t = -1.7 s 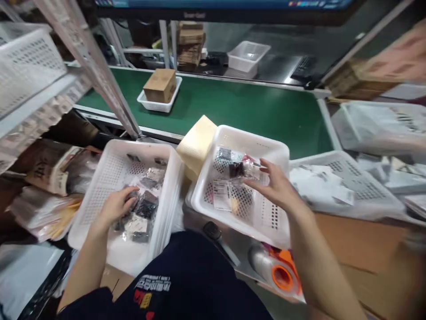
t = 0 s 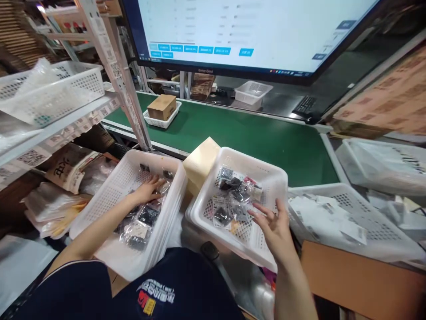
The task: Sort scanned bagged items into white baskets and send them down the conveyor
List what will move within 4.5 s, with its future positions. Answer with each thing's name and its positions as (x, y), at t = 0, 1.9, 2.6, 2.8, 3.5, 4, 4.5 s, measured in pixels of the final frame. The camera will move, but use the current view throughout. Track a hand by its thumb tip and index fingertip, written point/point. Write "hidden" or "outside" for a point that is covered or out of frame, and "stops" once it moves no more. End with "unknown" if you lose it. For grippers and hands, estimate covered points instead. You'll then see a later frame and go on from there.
clear bag with pale label and dark item: (136, 233) (136, 233) (128, 223) (132, 214) (124, 224) (218, 212) (218, 212)
clear bag with dark gray item: hidden hidden hidden hidden (123, 243) (128, 227) (134, 228)
left hand: (161, 192)/(164, 183) (139, 245)/(142, 203) (135, 229)/(143, 214) (135, 227)/(139, 199) (139, 222)/(134, 209) (129, 241)/(136, 210) unknown
right hand: (254, 211)/(274, 196) (206, 187)/(206, 168) (138, 240)/(137, 209) (141, 223)/(140, 211) (150, 224)/(160, 202) (242, 209)/(255, 195) (207, 225)/(211, 211)

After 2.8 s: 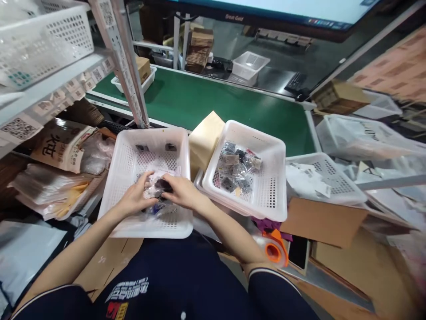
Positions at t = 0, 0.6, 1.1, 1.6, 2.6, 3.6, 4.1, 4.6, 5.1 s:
clear bag with pale label and dark item: (157, 186) (168, 188) (253, 172) (253, 172) (253, 172) hidden hidden hidden hidden
clear bag with dark gray item: hidden (158, 210) (144, 201) (153, 201) (181, 199) (248, 187) stops
clear bag with brown item: hidden hidden (166, 188) (166, 188) hidden (203, 143) (229, 168) stops
small clear bag with white item: hidden (179, 215) (179, 215) (179, 215) (179, 215) (179, 215) (179, 207) (177, 197) (250, 171)
left hand: (157, 198)/(155, 174) (171, 190)/(161, 180) (148, 213)/(148, 186) unknown
right hand: (162, 195)/(159, 185) (187, 190)/(190, 170) (271, 169)/(278, 158) (238, 187)/(238, 175) (206, 198)/(211, 173) (260, 191)/(271, 178) (243, 199)/(250, 187) (230, 206)/(233, 194) (250, 224)/(267, 222)

